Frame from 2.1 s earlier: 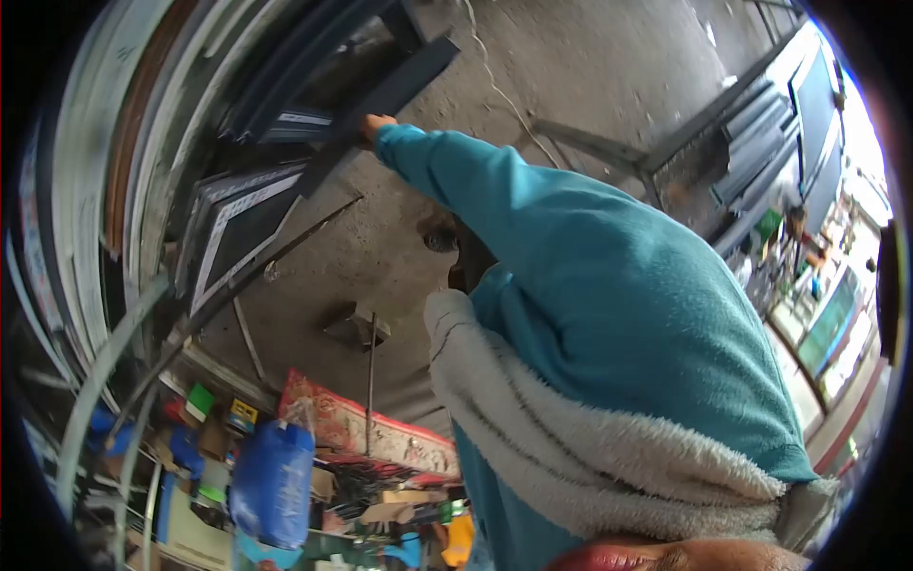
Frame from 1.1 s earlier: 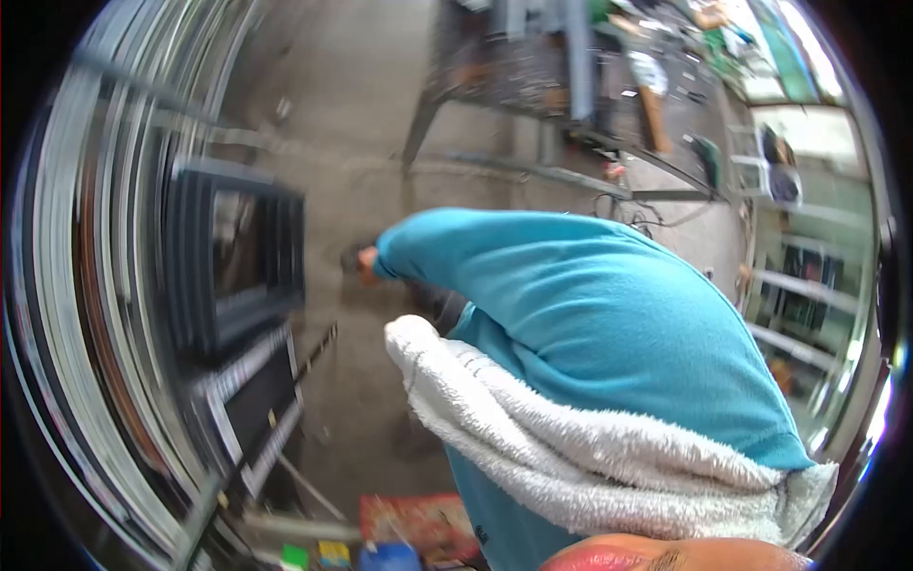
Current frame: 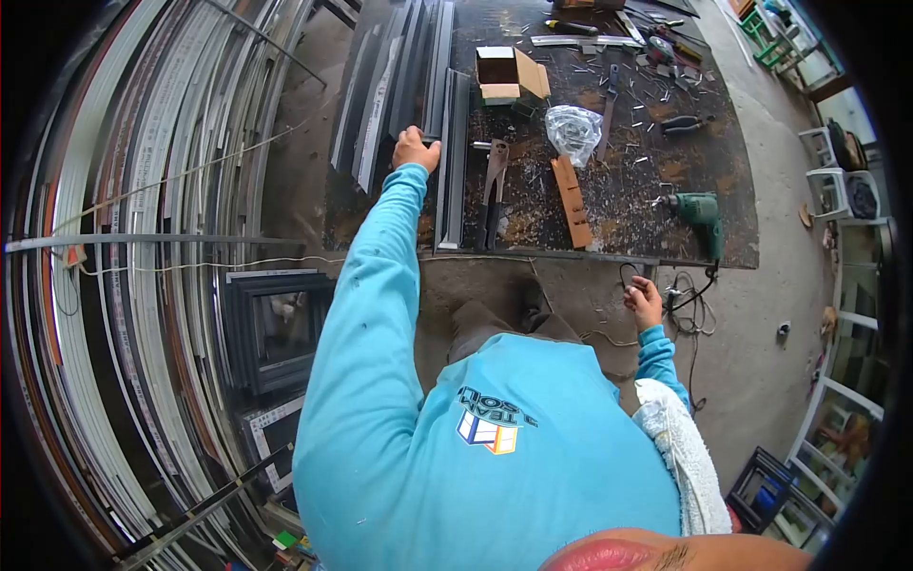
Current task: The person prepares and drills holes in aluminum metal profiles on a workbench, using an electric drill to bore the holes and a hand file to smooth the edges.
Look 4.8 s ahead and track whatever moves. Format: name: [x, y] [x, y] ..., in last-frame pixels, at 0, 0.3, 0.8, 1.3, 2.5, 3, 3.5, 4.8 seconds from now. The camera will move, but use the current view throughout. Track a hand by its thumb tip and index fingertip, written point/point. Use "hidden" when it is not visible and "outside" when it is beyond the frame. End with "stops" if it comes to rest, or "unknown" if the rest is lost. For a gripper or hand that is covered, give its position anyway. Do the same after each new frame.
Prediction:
dark gray aluminum profile: [438, 74] [438, 74] [440, 70] [420, 63] [599, 191] [607, 183] [635, 165] [656, 145]
green electric drill: [696, 211] [696, 211] [696, 211] [696, 211] [695, 222] [735, 240] [735, 216] [754, 217]
left hand: [435, 142]/[417, 135] [432, 106]/[413, 101] [428, 89]/[423, 85] [404, 50]/[401, 54] [556, 225]/[557, 218] [592, 227]/[581, 208] [631, 211]/[620, 188] [727, 185]/[707, 164]
right hand: [631, 289]/[631, 278] [585, 259]/[598, 232] [477, 198]/[483, 167] [421, 151]/[426, 119] [700, 241]/[701, 232] [742, 259]/[733, 253] [733, 230]/[731, 229] [671, 270]/[661, 249]

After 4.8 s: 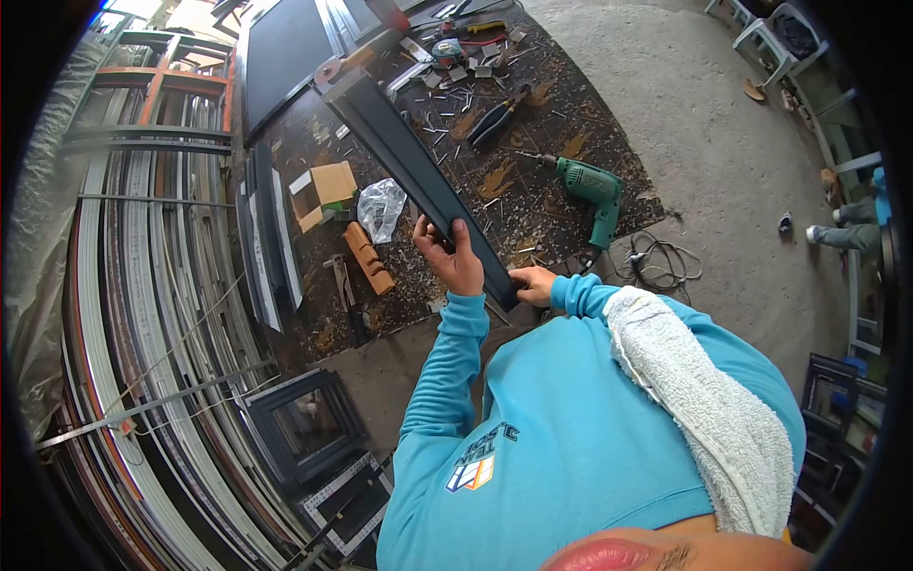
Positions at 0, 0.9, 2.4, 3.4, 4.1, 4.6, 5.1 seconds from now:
dark gray aluminum profile: [431, 193] [418, 286] [513, 145] [495, 115] [486, 104] [485, 98] [489, 93]
left hand: [458, 221]/[429, 213] [333, 326]/[342, 309] [529, 239]/[527, 224] [524, 219]/[520, 208] [523, 215]/[513, 201] [525, 212]/[517, 203] [526, 205]/[519, 197]
right hand: [517, 296]/[503, 277] [522, 251]/[503, 221] [499, 88]/[484, 46] [475, 83]/[459, 35] [452, 51]/[442, 14] [457, 42]/[447, 9] [460, 31]/[451, 5]

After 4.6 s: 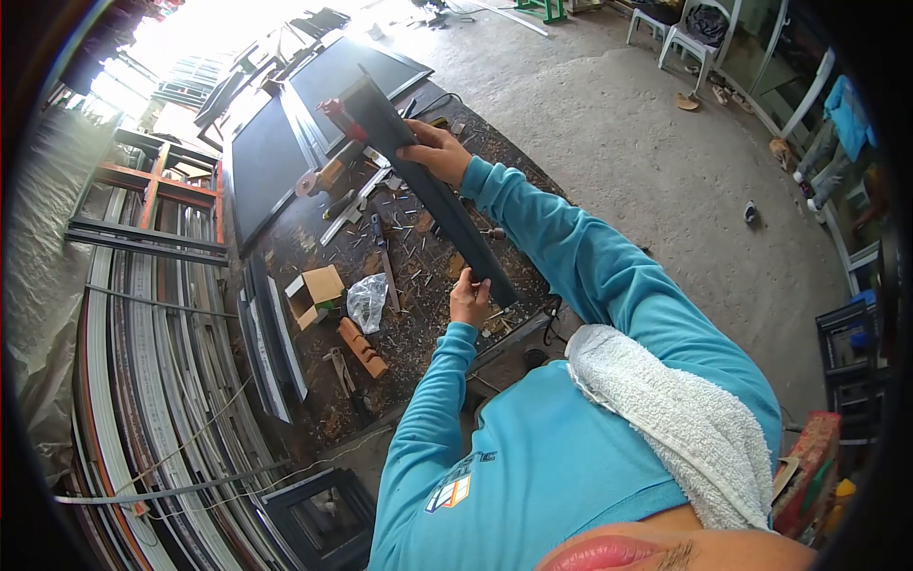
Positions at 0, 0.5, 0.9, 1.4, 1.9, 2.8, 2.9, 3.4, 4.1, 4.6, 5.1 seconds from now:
dark gray aluminum profile: [432, 193] [435, 188] [469, 184] [494, 232] [471, 211] [466, 211] [465, 212] [427, 234] [284, 316] [278, 303] [307, 301]
left hand: [486, 280]/[479, 274] [486, 274]/[479, 269] [464, 273]/[459, 261] [455, 238]/[460, 227] [415, 209]/[354, 223] [421, 209]/[356, 209] [422, 208]/[356, 205] [381, 228]/[329, 229] [245, 299]/[215, 305] [227, 294]/[205, 297] [224, 360]/[228, 347]
right hand: [400, 153]/[390, 127] [402, 143]/[394, 121] [462, 134]/[457, 133] [605, 225]/[589, 212] [586, 251]/[568, 239] [584, 246]/[566, 232] [582, 246]/[563, 233] [545, 275]/[519, 275] [420, 320]/[412, 312] [372, 348]/[361, 310] [430, 228]/[453, 216]

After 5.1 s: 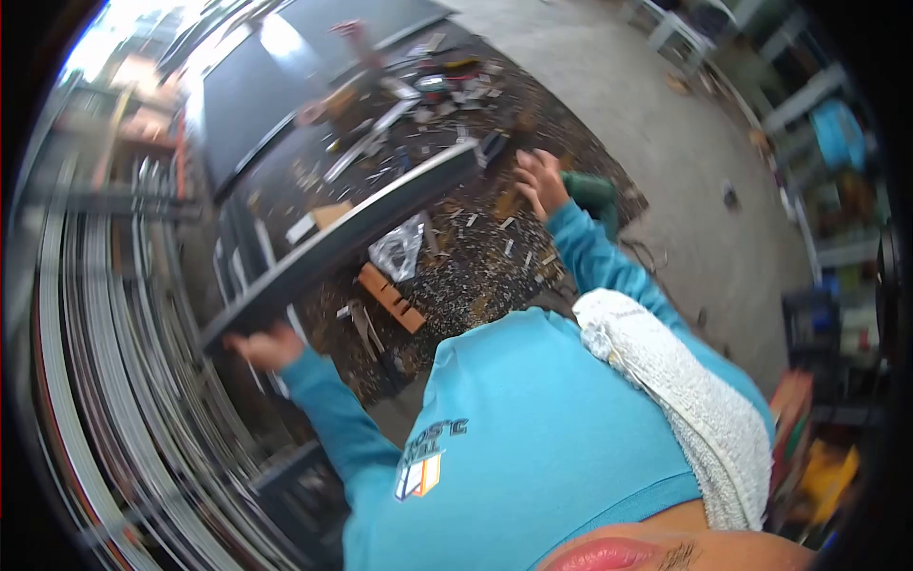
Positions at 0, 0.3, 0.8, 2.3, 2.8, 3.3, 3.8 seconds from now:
dark gray aluminum profile: [342, 240] [383, 244] [467, 140] [393, 205] [423, 211] [470, 276] [412, 265]
left hand: [226, 331]/[227, 310] [267, 344]/[271, 319] [420, 291]/[443, 285] [461, 275]/[457, 250] [462, 287]/[432, 278] [428, 309]/[401, 319] [314, 302]/[325, 258]
right hand: [524, 157]/[529, 149] [488, 156]/[474, 155] [515, 11]/outside [327, 133]/[327, 100] [476, 233]/[438, 198] [507, 277]/[473, 258] [446, 253]/[415, 251]

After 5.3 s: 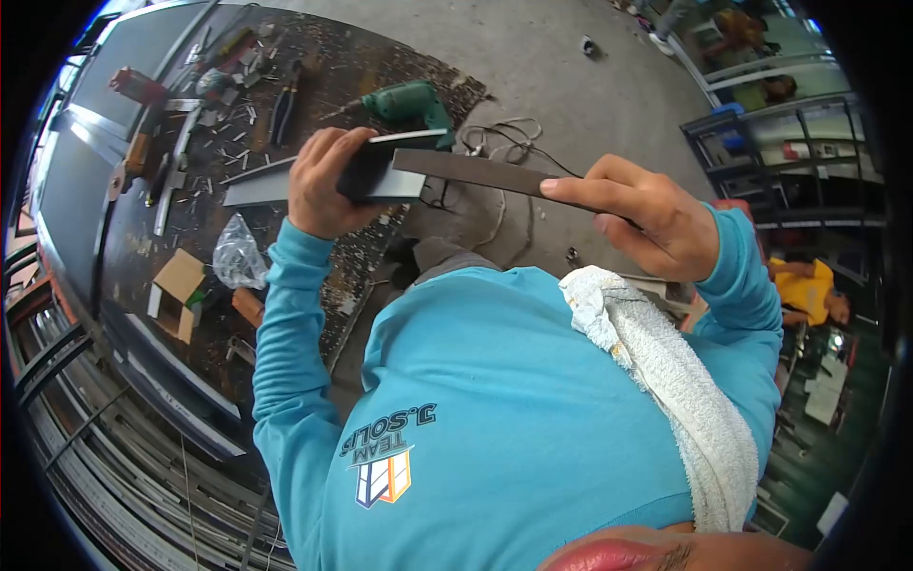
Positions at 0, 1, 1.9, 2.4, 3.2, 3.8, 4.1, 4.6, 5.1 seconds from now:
dark gray aluminum profile: [321, 174] [384, 191] [373, 131] [375, 127] [370, 86] [225, 111] [182, 126] [137, 148] [180, 121]
flat metal hand file: [511, 178] [518, 215] [621, 142] [639, 112] [645, 127] [650, 136] [514, 129] [442, 135] [356, 132]
left hand: [377, 188]/[372, 130] [439, 204]/[433, 158] [417, 172]/[373, 94] [421, 168]/[372, 89] [389, 130]/[352, 73] [428, 105]/[395, 56] [412, 85]/[379, 56] [237, 142]/[233, 147] [171, 121]/[218, 98]
right hand: [613, 221]/[554, 191] [599, 232]/[551, 219] [720, 183]/[679, 140] [751, 159]/[697, 105] [705, 81]/[663, 41] [761, 110]/[745, 73] [743, 95]/[729, 64] [468, 157]/[448, 146] [400, 126]/[381, 127]

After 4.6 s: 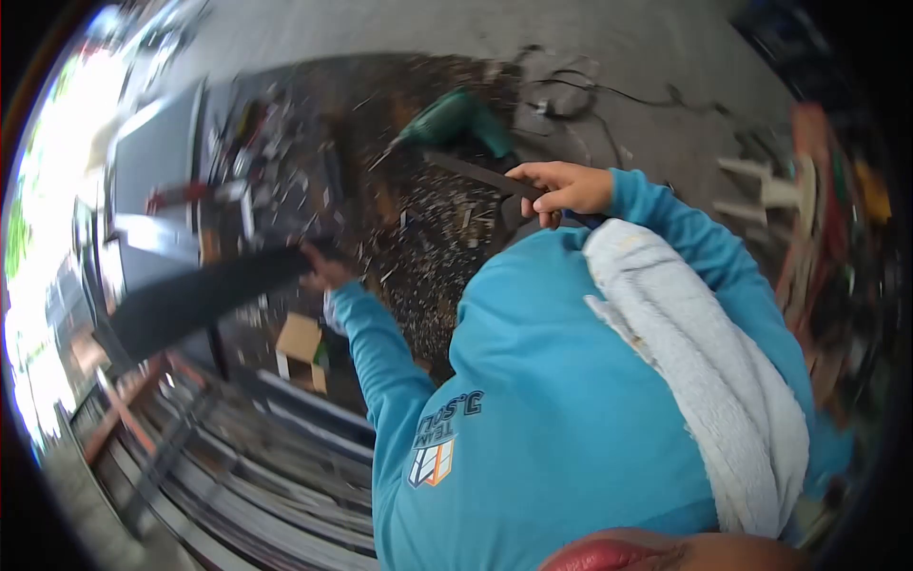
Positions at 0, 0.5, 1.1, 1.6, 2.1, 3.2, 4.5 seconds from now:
dark gray aluminum profile: [207, 293] [233, 270] [266, 255] [250, 310] [260, 292] [242, 300] [223, 315]
flat metal hand file: [499, 181] [414, 201] [389, 186] [376, 192] [356, 218] [381, 201] [302, 209]
left hand: [298, 244]/[296, 241] [225, 275]/[255, 226] [243, 267]/[269, 234] [222, 330]/[243, 290] [233, 320]/[256, 274] [206, 304]/[220, 259] [216, 323]/[229, 277]
right hand: [535, 203]/[510, 191] [451, 180]/[432, 183] [407, 166]/[395, 176] [415, 159]/[394, 167] [378, 197]/[361, 205] [444, 194]/[406, 194] [332, 235]/[321, 230]

